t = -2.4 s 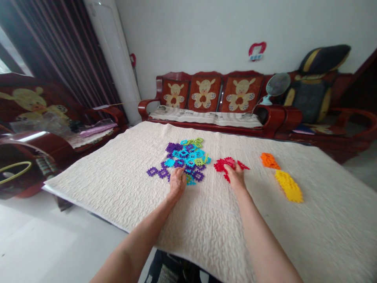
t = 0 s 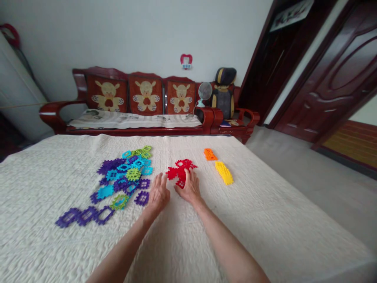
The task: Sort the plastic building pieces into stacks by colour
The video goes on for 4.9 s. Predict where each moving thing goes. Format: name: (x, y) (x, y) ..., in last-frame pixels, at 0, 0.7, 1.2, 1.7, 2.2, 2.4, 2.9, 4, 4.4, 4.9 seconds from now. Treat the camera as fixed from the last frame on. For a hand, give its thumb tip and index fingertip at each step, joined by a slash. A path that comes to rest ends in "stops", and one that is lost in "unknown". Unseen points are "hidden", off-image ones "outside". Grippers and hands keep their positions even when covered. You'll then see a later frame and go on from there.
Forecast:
left hand: (163, 189)/(165, 176) (168, 166)/(169, 162) (165, 166)/(167, 161) (165, 164)/(165, 160) (161, 162)/(165, 158) (161, 161)/(165, 159) (159, 157)/(161, 156) stops
right hand: (176, 186)/(184, 169) (179, 185)/(186, 168) (186, 164)/(188, 156) (190, 158)/(190, 157) (189, 159)/(189, 158) (189, 159)/(189, 159) (190, 161)/(188, 159) (193, 152)/(192, 152) (191, 158)/(193, 152) (191, 155)/(194, 150)

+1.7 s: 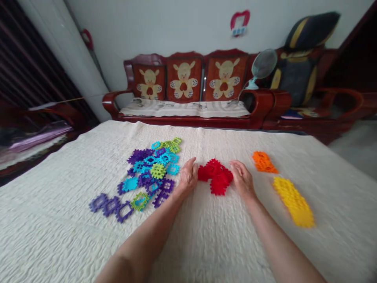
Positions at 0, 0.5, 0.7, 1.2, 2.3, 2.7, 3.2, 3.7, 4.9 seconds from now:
left hand: (195, 165)/(196, 159) (191, 160)/(196, 156) (191, 159)/(196, 157) (190, 153)/(192, 152) stops
right hand: (231, 165)/(231, 162) (231, 165)/(230, 163) (230, 166)/(229, 163) (230, 168)/(227, 164) (235, 154)/(235, 155) (231, 161)/(236, 154) (232, 157)/(238, 151) (234, 155)/(237, 149) (220, 158)/(218, 157)

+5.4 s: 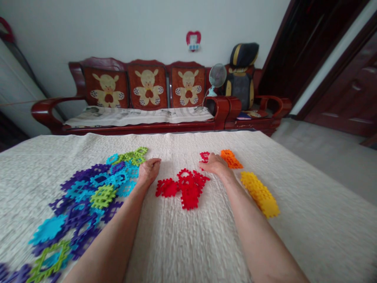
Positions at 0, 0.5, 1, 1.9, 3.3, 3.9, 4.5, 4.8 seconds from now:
red toothed frame piece: (204, 162) (206, 151) (204, 155) (205, 155) (206, 154) (206, 154) hidden hidden
red toothed ring piece: (184, 175) (184, 175) (184, 175) (184, 175) (189, 164) (189, 160) (205, 153) (205, 154)
right hand: (201, 164)/(208, 159) (204, 154)/(207, 150) (203, 157)/(206, 154) (202, 157)/(206, 155) (193, 169)/(189, 160) (189, 162)/(192, 156) (203, 154)/(205, 152) (204, 153)/(204, 149)

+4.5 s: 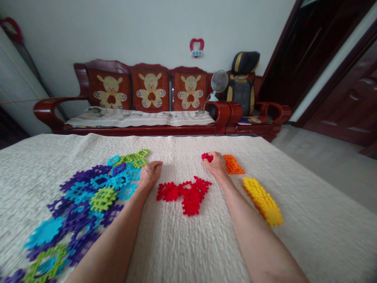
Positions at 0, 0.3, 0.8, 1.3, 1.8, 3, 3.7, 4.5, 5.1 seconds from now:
red toothed ring piece: hidden hidden hidden hidden (191, 184) (190, 168) (197, 161) (207, 158) (207, 158)
left hand: (159, 166)/(162, 164) (159, 165)/(162, 163) (158, 166)/(163, 163) (156, 187)/(164, 184) (166, 181)/(170, 180) (163, 178)/(169, 176) stops
right hand: (205, 158)/(207, 157) (206, 157)/(205, 154) (206, 178)/(204, 172) (206, 182)/(203, 180) (203, 186)/(198, 181) (195, 165)/(196, 163) (195, 165)/(199, 158) (203, 160)/(211, 155) (204, 160)/(211, 155)

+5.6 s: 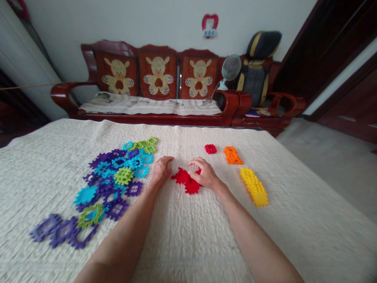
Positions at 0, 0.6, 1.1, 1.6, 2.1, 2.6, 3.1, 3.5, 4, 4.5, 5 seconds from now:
solid red toothed piece: (181, 176) (193, 165) (212, 161) (215, 160) (212, 147) stops
red four-pane window piece: hidden hidden hidden hidden hidden hidden hidden hidden (207, 174) (206, 176) (206, 189)
right hand: (192, 171)/(188, 166) (194, 167)/(192, 157) (215, 158)/(212, 154) (213, 161)/(216, 155) (210, 147)/(213, 142) (214, 158)/(212, 154) (209, 188)/(198, 171) (205, 186)/(195, 176) (206, 173)/(202, 168) (207, 169)/(205, 172) (207, 168)/(206, 175)

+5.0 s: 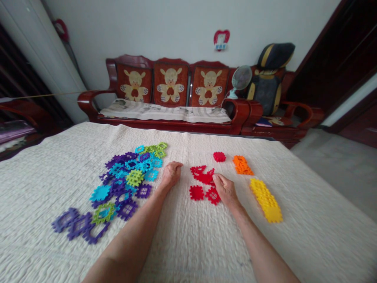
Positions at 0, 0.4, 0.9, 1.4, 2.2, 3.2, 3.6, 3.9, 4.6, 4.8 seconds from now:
red toothed frame piece: hidden hidden hidden hidden (213, 181) (221, 177) (218, 178) (216, 175) (217, 178) (219, 179)
left hand: (178, 167)/(183, 166) (177, 167)/(182, 165) (183, 174)/(186, 172) (186, 185)/(187, 177) (182, 179)/(183, 180) (186, 170)/(189, 171) stops
right hand: (215, 176)/(215, 184) (216, 175)/(214, 174) (216, 176)/(214, 172) (215, 178)/(211, 172) (219, 179)/(216, 176) (219, 176)/(220, 171) (217, 180)/(220, 172) (218, 178)/(214, 176) stops

